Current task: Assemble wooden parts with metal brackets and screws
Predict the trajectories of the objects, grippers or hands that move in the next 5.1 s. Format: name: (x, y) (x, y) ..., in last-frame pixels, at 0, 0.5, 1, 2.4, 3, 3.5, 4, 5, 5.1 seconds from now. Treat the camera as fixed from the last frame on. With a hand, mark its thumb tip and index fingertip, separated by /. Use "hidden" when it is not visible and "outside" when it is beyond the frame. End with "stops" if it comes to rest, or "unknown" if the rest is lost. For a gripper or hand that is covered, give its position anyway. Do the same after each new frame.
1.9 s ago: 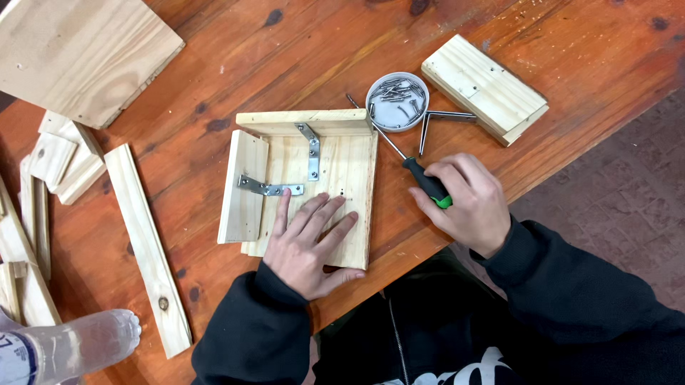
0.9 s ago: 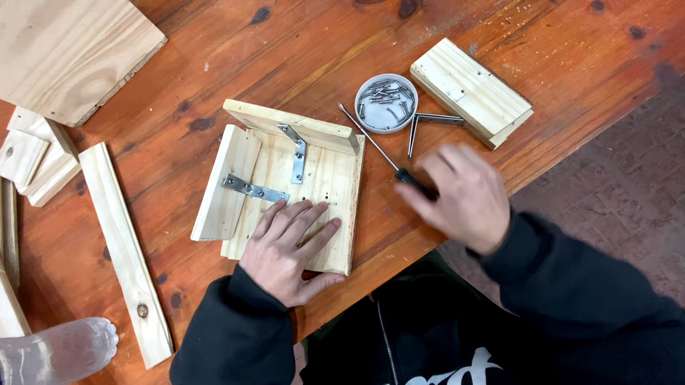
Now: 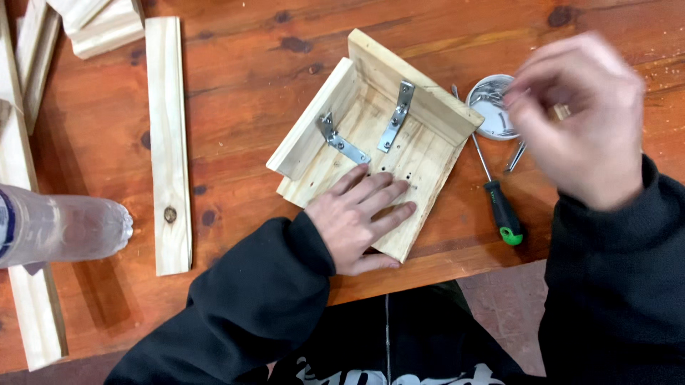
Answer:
black and green screwdriver: (492, 187) hidden hidden hidden hidden (535, 145) (528, 20) (407, 76) (402, 77)
small steel screw: (505, 98) (361, 158) (361, 155) stops
left hand: (401, 266)/(410, 206) (399, 264)/(410, 203) (399, 264)/(409, 204) (397, 264)/(409, 208) (398, 267)/(409, 208) (399, 242)/(400, 200) (384, 198)/(363, 162) stops
right hand: (521, 88)/(511, 93) (373, 152)/(373, 164) (369, 145)/(371, 155) (369, 153)/(372, 155) (459, 184)/(466, 172) (559, 165)/(582, 146) (518, 11)/outside (457, 34)/outside (445, 28)/outside

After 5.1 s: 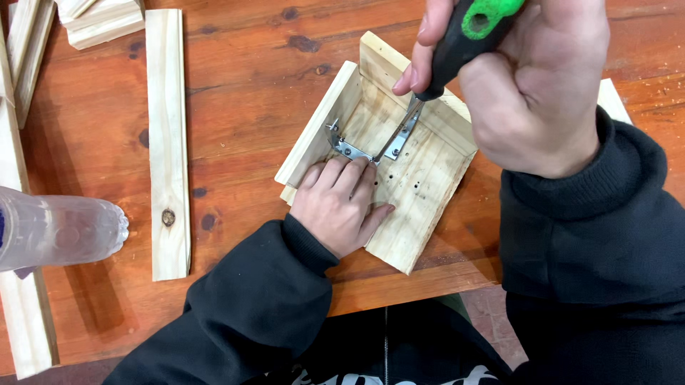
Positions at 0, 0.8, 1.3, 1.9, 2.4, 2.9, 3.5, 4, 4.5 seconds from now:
black and green screwdriver: (428, 91) (418, 97) (408, 93) (411, 102) (395, 108) (409, 106) (414, 100) (407, 96) (414, 95)
right hand: (478, 40)/outside (449, 61)/(445, 12) (406, 88)/outside (428, 89)/(472, 0) (417, 102)/(458, 18) (426, 81)/(475, 18) (417, 70)/(484, 8) (399, 101)/(466, 25) (395, 84)/(464, 23)

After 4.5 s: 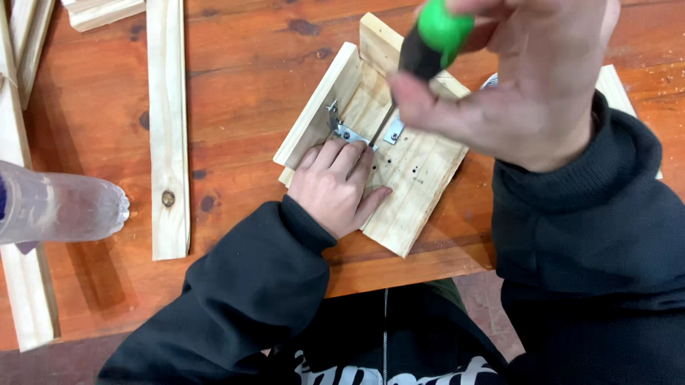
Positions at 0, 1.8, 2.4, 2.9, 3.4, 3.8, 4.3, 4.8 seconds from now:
black and green screwdriver: (412, 73) (677, 142) (496, 158) (490, 171) (483, 166) stops
wooden corner assembly with brackets: (375, 129) (379, 135) (371, 117) (360, 97) (361, 97) (356, 103) stops
small drilled wooden block: hidden hidden (638, 142) (638, 142) (623, 133) (480, 232) (427, 237) (413, 231)
small steel screw: (370, 145) (375, 131) stops
left hand: (390, 189)/(369, 150) (383, 259)/(379, 166) (400, 229)/(378, 154) (397, 205)/(369, 137) (407, 188)/(381, 151) (400, 226)/(392, 157) (408, 234)/(400, 203) (385, 251)/(383, 193)
right hand: (392, 60)/outside outside (502, 191)/(519, 201) (511, 195)/(527, 190) (604, 167)/(665, 152) (497, 263)/(527, 206) (460, 240)/(473, 202) (558, 135)/(557, 133)

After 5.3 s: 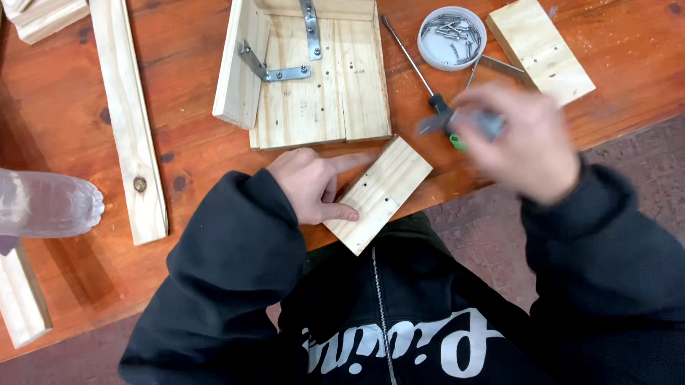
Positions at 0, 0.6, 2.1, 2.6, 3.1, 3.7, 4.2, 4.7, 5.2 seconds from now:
small drilled wooden block: (379, 195) (390, 203) (393, 194) (395, 193) (395, 194) (397, 193) stops
metal L-bracket: (460, 122) (398, 194) (400, 192) (401, 193) (400, 193) (404, 190) stops
left hand: (358, 219)/(371, 153) (382, 236)/(373, 174) (381, 219)/(375, 186) (383, 217)/(376, 185) (383, 217)/(375, 187) (386, 218)/(378, 185) (391, 174)/(389, 161) (383, 175)/(380, 169) (382, 176)/(381, 165)
right hand: (459, 119)/(456, 103) (417, 210)/(417, 206) (415, 195)/(408, 180) (414, 194)/(407, 181) (413, 194)/(406, 180) (426, 194)/(414, 165) (479, 40)/(469, 34) (449, 35)/(444, 37) (443, 41)/(438, 43)

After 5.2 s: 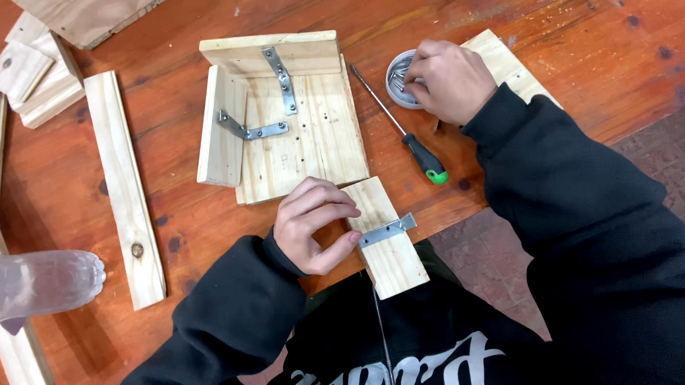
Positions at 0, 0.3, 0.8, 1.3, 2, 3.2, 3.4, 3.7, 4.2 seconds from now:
small steel screw: hidden hidden (380, 154) (356, 214) (347, 215) (394, 230) stops
left hand: (360, 227)/(359, 216) (362, 229)/(360, 217) (350, 209)/(349, 187) (345, 213)/(348, 207) (338, 213)/(341, 207) (381, 264)/(367, 245) (380, 265)/(368, 245) stops
right hand: (413, 83)/(408, 84) (404, 87)/(399, 89) (396, 151)/(386, 154) (354, 206)/(352, 210) (349, 225)/(345, 214) (401, 229)/(363, 189) (393, 232)/(360, 190) (394, 240)/(361, 205) (409, 193)/(405, 142)

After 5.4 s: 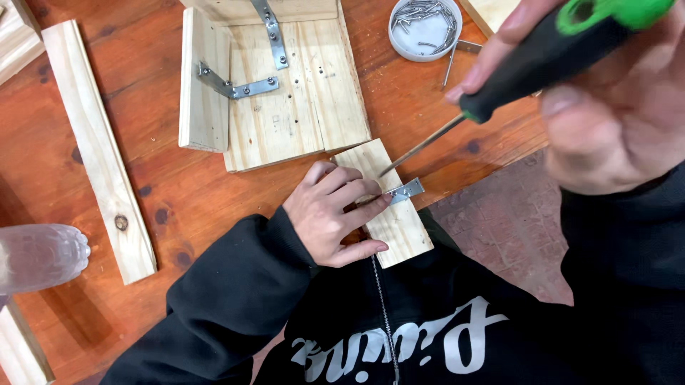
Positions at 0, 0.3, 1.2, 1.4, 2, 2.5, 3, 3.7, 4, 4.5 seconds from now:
black and green screwdriver: (477, 107) (466, 130) (454, 153) (451, 148) (425, 151) (428, 149) (433, 128) (439, 145) (419, 174) (416, 159)
right hand: (550, 93)/outside (537, 115)/(563, 26) (457, 159)/(528, 54) (443, 160)/(522, 52) (462, 161)/(475, 74) (439, 151)/(487, 54) (402, 151)/(473, 57) (391, 167)/(490, 92) (433, 197)/(459, 128) (392, 184)/(435, 119)

